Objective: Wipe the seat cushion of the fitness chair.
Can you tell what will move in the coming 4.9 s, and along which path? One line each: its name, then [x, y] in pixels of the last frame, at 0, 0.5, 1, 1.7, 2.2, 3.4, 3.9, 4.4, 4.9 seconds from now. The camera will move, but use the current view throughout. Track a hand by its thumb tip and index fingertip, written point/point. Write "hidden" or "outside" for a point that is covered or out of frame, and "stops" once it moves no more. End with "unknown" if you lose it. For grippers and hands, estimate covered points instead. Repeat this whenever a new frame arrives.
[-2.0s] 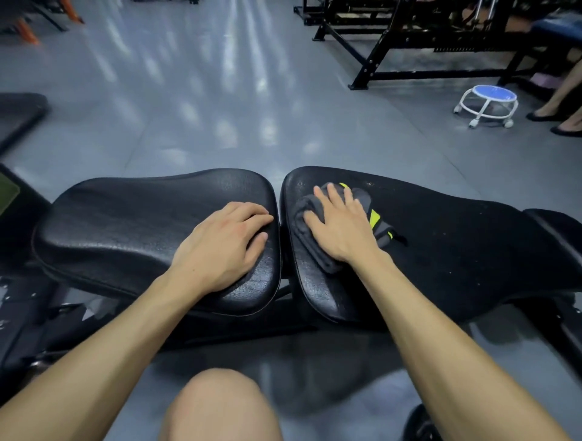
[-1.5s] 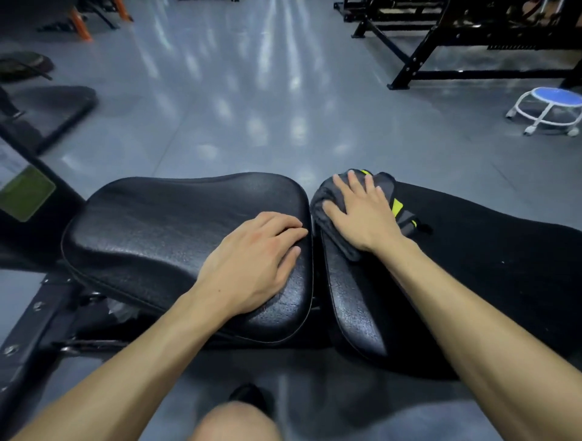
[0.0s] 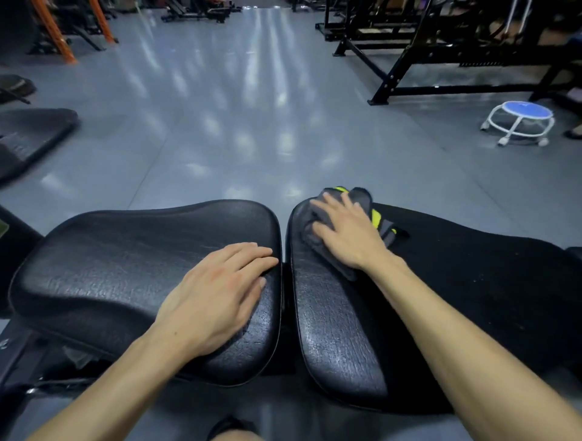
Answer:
dark gray cloth with yellow trim: [349, 229] [352, 239] [341, 229] [408, 388] [444, 403] [480, 342] [483, 369] [482, 307] [463, 256]
left hand: [261, 280]/[272, 263] [261, 280]/[270, 263] [261, 280]/[271, 262] [261, 282]/[271, 265] [326, 323]/[329, 307] [363, 316]/[373, 295] [359, 314]/[373, 294] [365, 315]/[379, 289] [359, 302]/[374, 279]
right hand: [314, 222]/[311, 200] [320, 236]/[312, 211] [309, 221]/[304, 203] [386, 397]/[360, 336] [433, 394]/[411, 341] [432, 332]/[452, 286] [434, 362]/[442, 313] [438, 289]/[441, 258] [426, 245]/[429, 225]

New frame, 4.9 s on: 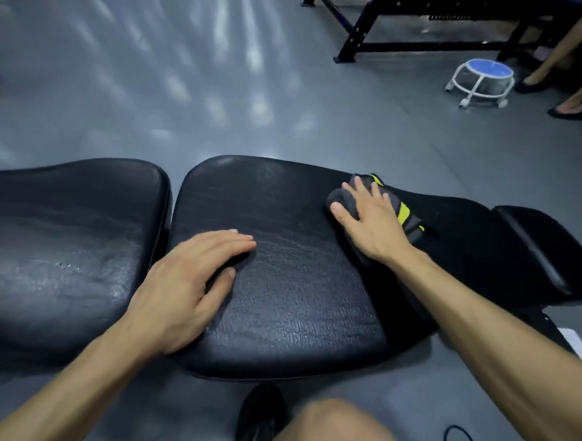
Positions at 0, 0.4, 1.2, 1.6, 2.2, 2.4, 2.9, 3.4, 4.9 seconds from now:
dark gray cloth with yellow trim: [373, 216] [332, 255] [345, 231] [319, 218] [275, 198] [284, 206] [250, 188] [308, 206] [508, 297]
left hand: [231, 269]/[254, 243] [216, 273]/[238, 248] [215, 269]/[232, 248] [200, 271]/[208, 257] [206, 266]/[202, 260] [207, 264]/[203, 260] [203, 262]/[207, 256] [212, 260]/[220, 243] [368, 294]/[368, 270]
right hand: [334, 205]/[344, 184] [310, 286]/[296, 238] [319, 251]/[306, 214] [281, 213]/[284, 185] [237, 218]/[228, 186] [262, 211]/[246, 181] [222, 188]/[210, 169] [283, 206]/[267, 178] [490, 297]/[479, 264]

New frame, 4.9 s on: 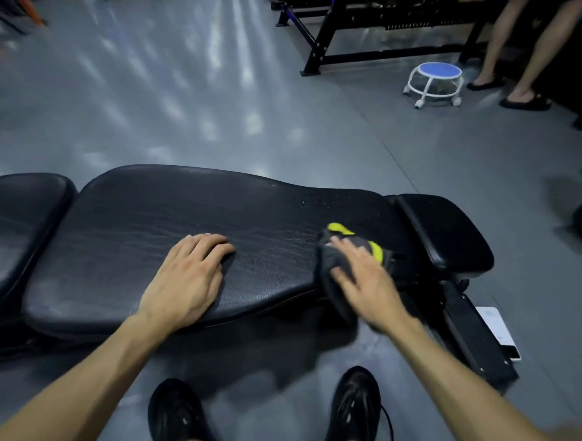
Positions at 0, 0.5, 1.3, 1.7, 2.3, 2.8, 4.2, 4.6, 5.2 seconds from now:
dark gray cloth with yellow trim: [350, 267] [365, 252] [303, 210] [252, 200] [216, 178] [292, 190] [350, 241] [380, 243] [371, 261]
left hand: [216, 268]/[227, 251] [217, 263]/[223, 242] [220, 259]/[222, 239] [219, 260]/[222, 239] [218, 261]/[220, 238] [217, 259]/[220, 240] [219, 260]/[220, 241] [221, 260]/[226, 242] [277, 269]/[281, 251]
right hand: [332, 267]/[332, 241] [345, 234]/[356, 218] [271, 209]/[276, 188] [224, 202]/[221, 184] [178, 171]/[183, 159] [261, 195]/[264, 181] [326, 256]/[326, 231] [352, 248]/[356, 230] [349, 269]/[350, 246]

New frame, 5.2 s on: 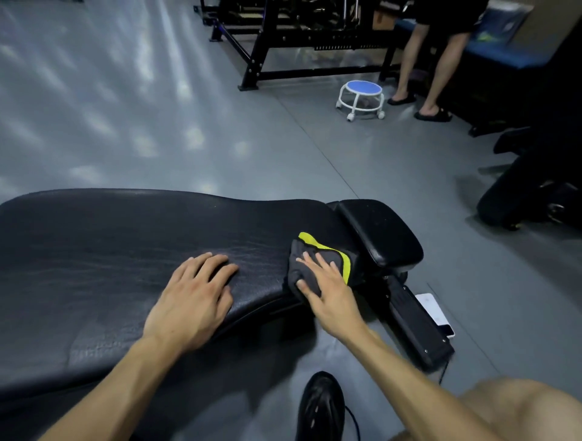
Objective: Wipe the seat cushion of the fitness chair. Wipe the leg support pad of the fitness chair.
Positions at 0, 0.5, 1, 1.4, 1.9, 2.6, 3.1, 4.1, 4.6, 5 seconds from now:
dark gray cloth with yellow trim: [318, 268] [319, 268] [322, 269] [321, 264] [444, 203] [394, 255] [391, 251] [392, 222] [395, 217] [383, 228]
left hand: [225, 289]/[229, 270] [226, 289]/[230, 270] [228, 291]/[230, 272] [228, 291]/[230, 275] [269, 269]/[264, 257] [302, 250]/[302, 240] [302, 250]/[303, 241] [303, 247]/[304, 239] stops
right hand: [299, 279]/[298, 256] [293, 280]/[299, 248] [299, 276]/[303, 245] [302, 267]/[304, 249] [466, 166]/[445, 183] [378, 245]/[382, 229] [385, 237]/[392, 225] [382, 215]/[390, 203] [380, 214]/[374, 199] [370, 235]/[356, 220]

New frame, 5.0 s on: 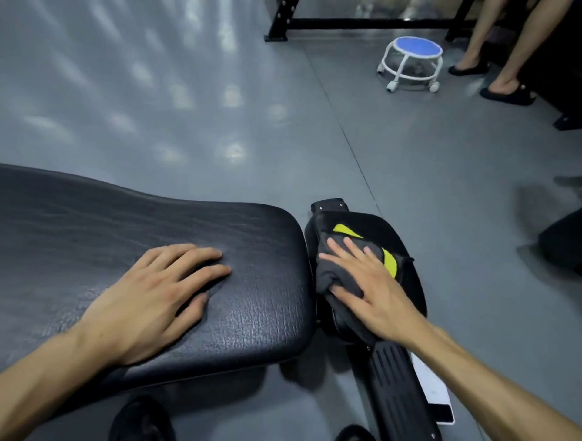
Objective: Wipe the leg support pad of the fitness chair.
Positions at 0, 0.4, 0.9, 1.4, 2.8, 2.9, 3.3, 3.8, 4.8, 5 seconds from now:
dark gray cloth with yellow trim: [356, 277] [340, 263] [344, 293] [316, 238] [358, 348] [377, 357] [485, 348] [415, 297] [414, 329] [415, 291]
left hand: [203, 297]/[221, 270] [203, 296]/[220, 269] [201, 296]/[220, 272] [204, 297]/[222, 271] [199, 298]/[219, 275] [198, 300]/[217, 276] [200, 301]/[217, 279] [207, 299]/[219, 275] [295, 271]/[300, 252] [297, 269]/[302, 251]
right hand: [331, 286]/[319, 253] [317, 279]/[308, 248] [321, 308]/[311, 274] [285, 244]/[284, 217] [360, 328]/[347, 302] [399, 329]/[381, 317] [488, 323]/[482, 302] [409, 271]/[416, 256] [409, 306]/[424, 296] [409, 268]/[416, 272]

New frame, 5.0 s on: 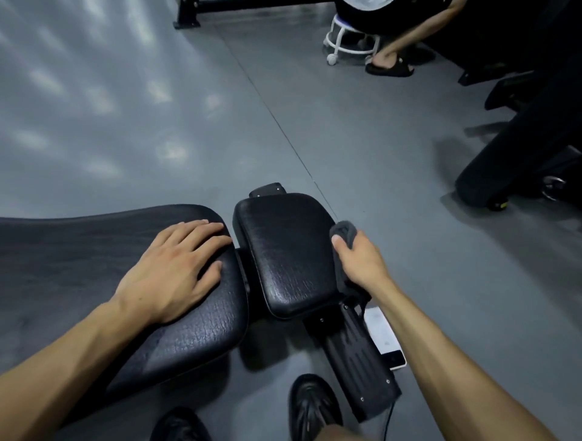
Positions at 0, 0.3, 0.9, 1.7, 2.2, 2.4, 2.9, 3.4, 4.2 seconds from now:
dark gray cloth with yellow trim: [346, 257] [325, 220] [320, 211] [251, 197] [225, 203] [227, 202] [247, 262] [264, 311] [292, 288]
left hand: [218, 264]/[225, 244] [218, 262]/[225, 245] [217, 258]/[223, 237] [217, 252]/[223, 233] [215, 252]/[201, 245] [204, 245]/[193, 242] [187, 240]/[184, 235] [149, 318]/[159, 287] [145, 337]/[155, 293]
right hand: [336, 238]/[346, 240] [312, 216]/[318, 198] [306, 209]/[305, 196] [234, 193]/[235, 190] [207, 204]/[219, 204] [209, 210]/[219, 208] [238, 282]/[235, 268] [256, 327]/[259, 319] [274, 327]/[253, 277]

